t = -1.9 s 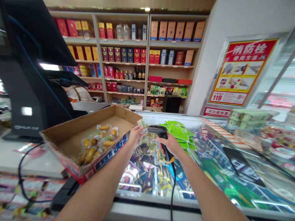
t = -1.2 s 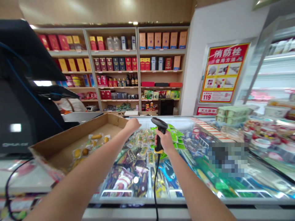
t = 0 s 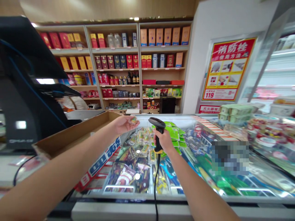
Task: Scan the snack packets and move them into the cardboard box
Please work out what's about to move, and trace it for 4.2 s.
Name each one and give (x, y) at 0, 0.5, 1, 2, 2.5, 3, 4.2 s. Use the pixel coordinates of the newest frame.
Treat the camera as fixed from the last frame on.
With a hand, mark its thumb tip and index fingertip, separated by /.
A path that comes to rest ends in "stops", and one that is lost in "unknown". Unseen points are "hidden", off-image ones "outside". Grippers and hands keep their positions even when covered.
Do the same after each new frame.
black and yellow barcode scanner: (159, 132) (155, 137) (152, 140) (155, 137) (153, 137) (154, 136) (151, 141)
clear-wrapped yellow snack packet: (134, 121) (135, 133) (136, 133) (138, 133) hidden hidden hidden
left hand: (135, 118)/(137, 117) (140, 135)/(137, 129) (140, 136)/(138, 129) (136, 133)/(137, 128) (113, 136)/(110, 134) unknown
right hand: (153, 130)/(155, 133) (148, 136)/(151, 138) (145, 140)/(149, 144) (148, 136)/(152, 140) (147, 136)/(150, 139) (148, 135)/(151, 138) (145, 142)/(149, 145)

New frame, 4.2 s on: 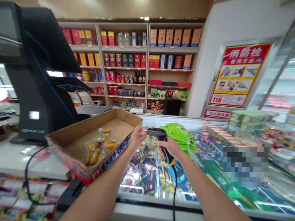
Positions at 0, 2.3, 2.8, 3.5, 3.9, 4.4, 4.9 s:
black and yellow barcode scanner: (163, 142) (168, 134) (165, 142) (163, 144) (169, 135) stops
clear-wrapped yellow snack packet: hidden (127, 114) (139, 130) (141, 130) (145, 132) hidden hidden
left hand: (148, 136)/(143, 131) (131, 112)/(128, 111) (142, 127)/(139, 128) (142, 127)/(140, 127) (149, 134)/(147, 131) (141, 129)/(139, 129) (113, 124)/(104, 127)
right hand: (156, 142)/(160, 145) (162, 133)/(163, 136) (157, 142)/(162, 145) (156, 146)/(160, 149) (163, 133)/(165, 138) (163, 131)/(166, 136) (162, 133)/(163, 137)

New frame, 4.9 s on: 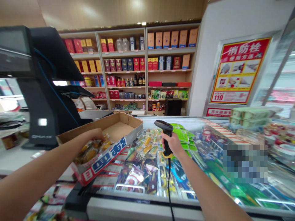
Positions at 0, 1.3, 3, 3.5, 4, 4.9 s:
black and yellow barcode scanner: (166, 136) (162, 144) (177, 129) (170, 133) (169, 133) (159, 143)
clear-wrapped yellow snack packet: (104, 138) (142, 132) hidden hidden hidden hidden
left hand: (114, 127)/(106, 130) (144, 131)/(142, 128) (153, 127)/(151, 124) unknown
right hand: (160, 133)/(162, 138) (155, 145)/(160, 148) (172, 125)/(175, 128) (164, 130)/(166, 133) (163, 131)/(166, 133) (153, 143)/(156, 146)

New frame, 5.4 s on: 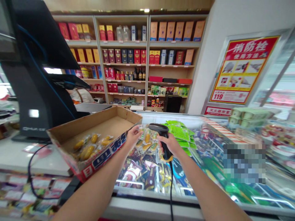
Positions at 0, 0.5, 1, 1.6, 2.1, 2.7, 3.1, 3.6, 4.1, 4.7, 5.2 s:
black and yellow barcode scanner: (164, 138) (188, 133) (196, 145) (173, 142) (158, 139) (161, 140) (158, 143) (159, 143) (184, 145) (166, 142) (155, 138)
clear-wrapped yellow snack packet: (142, 130) (159, 131) hidden hidden hidden hidden hidden hidden hidden hidden hidden
clear-wrapped yellow snack packet: hidden hidden hidden hidden (111, 138) (138, 133) (138, 133) (138, 133) (154, 132) hidden hidden
left hand: (145, 132)/(143, 127) (161, 134)/(158, 126) (172, 153)/(171, 140) (141, 134)/(137, 133) (110, 141)/(110, 139) (138, 130)/(140, 130) (138, 133)/(140, 132) (139, 133)/(141, 133) (154, 131)/(154, 132) (125, 131)/(124, 130) (117, 131)/(111, 130)
right hand: (157, 137)/(159, 140) (180, 130)/(183, 134) (188, 141)/(189, 145) (166, 138)/(169, 145) (153, 136)/(154, 138) (155, 140)/(155, 139) (151, 144)/(152, 144) (153, 141)/(154, 142) (177, 140)/(178, 145) (159, 139)/(162, 145) (150, 136)/(151, 137)

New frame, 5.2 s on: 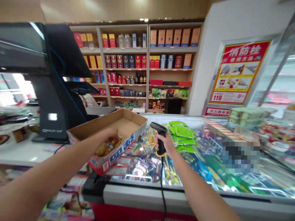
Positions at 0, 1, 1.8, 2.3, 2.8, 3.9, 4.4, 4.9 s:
black and yellow barcode scanner: (161, 136) (164, 135) (160, 139) (174, 132) (182, 136) (164, 135) (166, 133) (161, 138)
clear-wrapped yellow snack packet: (115, 139) (145, 128) (143, 130) (154, 131) hidden hidden hidden hidden
clear-wrapped yellow snack packet: hidden (106, 138) (106, 138) (106, 138) (106, 138) hidden (146, 128) (144, 131)
left hand: (125, 132)/(119, 130) (150, 129)/(149, 128) (145, 132)/(143, 135) (157, 130)/(154, 129) (162, 126)/(161, 128) unknown
right hand: (156, 134)/(157, 135) (159, 134)/(159, 135) (155, 139)/(158, 143) (168, 129)/(170, 132) (176, 132)/(178, 138) (158, 133)/(160, 136) (161, 132)/(162, 135) (155, 138)/(159, 143)

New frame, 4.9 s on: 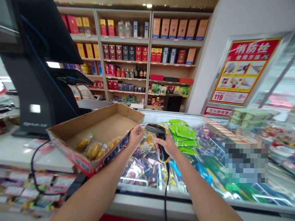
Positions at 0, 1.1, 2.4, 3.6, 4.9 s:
black and yellow barcode scanner: (160, 139) (183, 137) (165, 136) (162, 142) (189, 140)
clear-wrapped yellow snack packet: (142, 130) (163, 130) hidden hidden hidden
clear-wrapped yellow snack packet: (83, 144) (83, 144) (104, 121) (142, 130) hidden
left hand: (146, 133)/(145, 126) (161, 128)/(158, 125) (109, 124)/(105, 126) (148, 135)/(142, 129) (166, 124)/(163, 123)
right hand: (153, 139)/(158, 145) (175, 133)/(179, 139) (159, 134)/(162, 139) (155, 142)/(159, 145) (181, 136)/(184, 143)

